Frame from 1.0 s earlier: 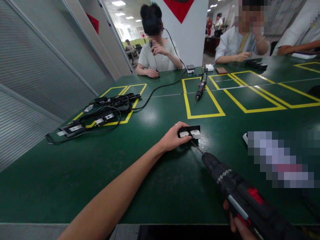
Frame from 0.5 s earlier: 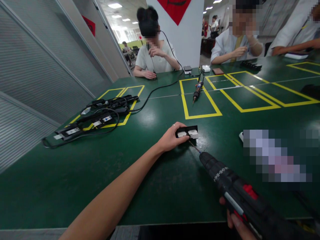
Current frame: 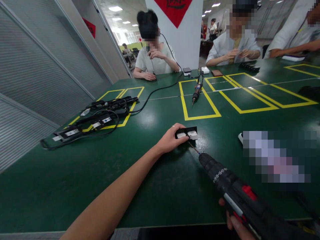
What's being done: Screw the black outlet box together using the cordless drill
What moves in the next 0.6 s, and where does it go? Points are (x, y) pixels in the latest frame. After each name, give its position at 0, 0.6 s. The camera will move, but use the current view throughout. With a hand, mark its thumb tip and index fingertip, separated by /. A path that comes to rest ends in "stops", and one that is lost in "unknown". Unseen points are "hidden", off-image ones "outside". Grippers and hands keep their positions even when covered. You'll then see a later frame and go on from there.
right hand: (224, 216)/(224, 184) (228, 213)/(233, 182)

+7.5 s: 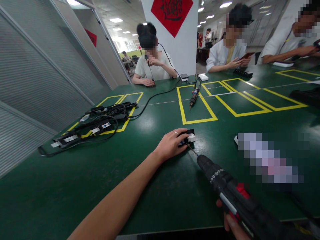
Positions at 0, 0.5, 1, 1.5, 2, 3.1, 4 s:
black and red cordless drill: hidden hidden (197, 164) (188, 167) stops
black outlet box with white sockets: (186, 137) (182, 136) (175, 133) (176, 135) (173, 135) (173, 136) (166, 132)
small black clip: hidden hidden hidden hidden (155, 136) (124, 158) (122, 157)
left hand: (186, 145)/(190, 137) (182, 143)/(185, 136) (175, 141)/(177, 133) (176, 142)/(176, 135) (159, 143)/(159, 132) (125, 157)/(128, 157) (169, 139)/(167, 130)

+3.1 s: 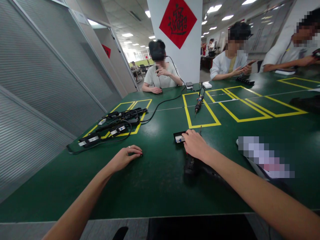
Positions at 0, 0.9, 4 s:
black outlet box with white sockets: (181, 137) (175, 134) hidden
left hand: (141, 154)/(143, 155) (178, 141)/(176, 132) unknown
right hand: (184, 141)/(183, 136) (183, 133)/(183, 130) (136, 162)/(137, 160)

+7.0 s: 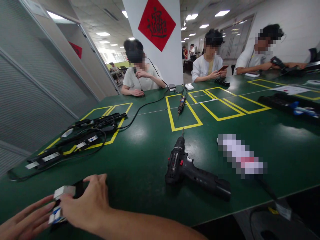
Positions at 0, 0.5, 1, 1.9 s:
black and red cordless drill: (182, 167) (182, 167) (182, 167) (238, 188)
black outlet box with white sockets: (64, 202) (64, 202) (110, 177) (166, 147)
right hand: (65, 196)/(83, 183) (71, 198)/(76, 190) (149, 195)/(147, 176) (217, 202)/(204, 196)

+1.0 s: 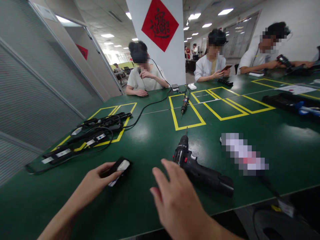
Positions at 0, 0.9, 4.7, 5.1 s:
black and red cordless drill: (188, 162) (239, 183) hidden (226, 196)
black outlet box with white sockets: (118, 173) (170, 145) (175, 149) (175, 148)
left hand: (120, 170)/(119, 164) (172, 148)/(171, 140) (178, 155)/(177, 144) (179, 156)/(177, 144)
right hand: (156, 188)/(153, 171) (219, 195)/(207, 190) unknown

